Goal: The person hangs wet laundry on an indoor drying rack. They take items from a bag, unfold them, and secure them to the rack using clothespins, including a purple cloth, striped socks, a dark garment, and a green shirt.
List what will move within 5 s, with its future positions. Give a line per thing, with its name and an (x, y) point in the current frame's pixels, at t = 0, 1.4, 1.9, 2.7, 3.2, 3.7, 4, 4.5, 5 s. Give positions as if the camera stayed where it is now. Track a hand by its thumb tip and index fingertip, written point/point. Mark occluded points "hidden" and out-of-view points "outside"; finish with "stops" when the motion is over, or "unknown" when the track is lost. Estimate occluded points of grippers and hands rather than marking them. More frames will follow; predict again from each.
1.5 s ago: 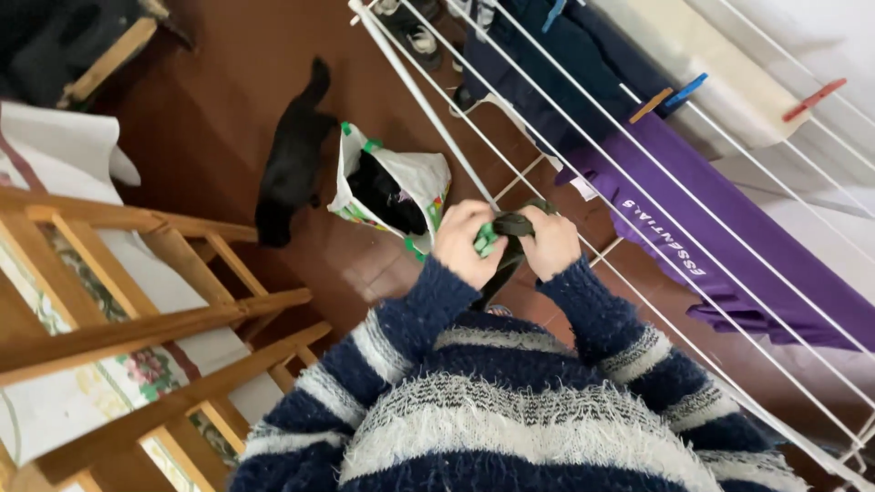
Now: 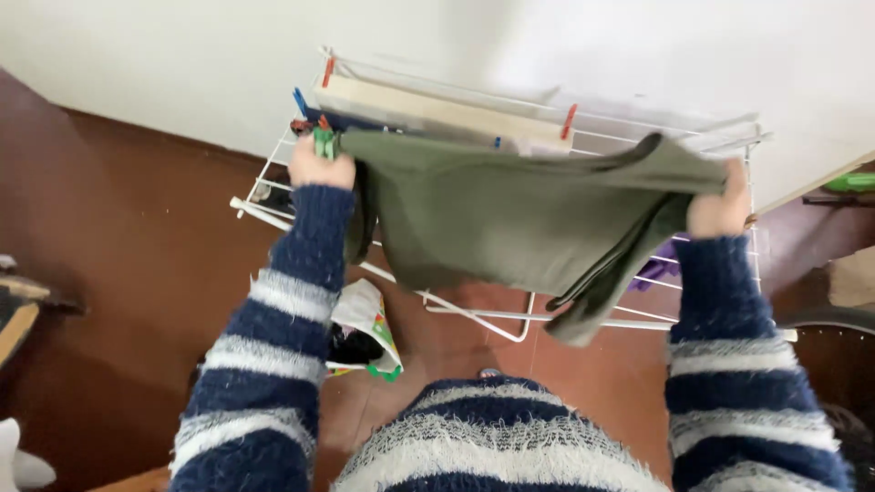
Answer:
olive green long-sleeved shirt: (513, 219) (736, 70) (741, 65) (735, 105) (730, 129) (786, 166) (758, 198) (742, 213) (742, 202)
bunch of green clothespins: (324, 141) hidden outside outside (619, 159) (607, 183) (602, 195) (594, 212) (605, 196)
left hand: (340, 155)/(336, 148) outside/(591, 2) (593, 38)/(589, 38) (740, 22)/(754, 17) (627, 187)/(636, 140) (619, 182)/(609, 178) (597, 217)/(603, 199) (601, 224)/(597, 215) (617, 211)/(606, 210)

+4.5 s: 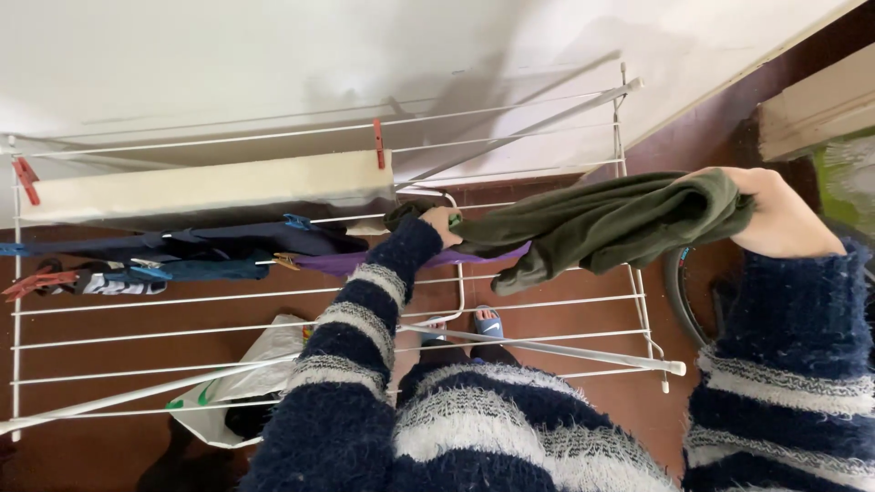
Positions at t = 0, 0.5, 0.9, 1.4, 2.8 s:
olive green long-sleeved shirt: (602, 223) (594, 218) (586, 216) (534, 224) (496, 199)
bunch of green clothespins: (455, 221) (452, 216) (461, 225) (477, 243) hidden
left hand: (465, 239)/(462, 219) (470, 234)/(460, 231) (442, 237)/(452, 219) (521, 264)/(498, 204) (444, 223)/(437, 215)
right hand: (687, 215)/(669, 189) (685, 208)/(671, 187) (677, 204)/(661, 188) (561, 221)/(536, 191) (544, 196)/(550, 198)

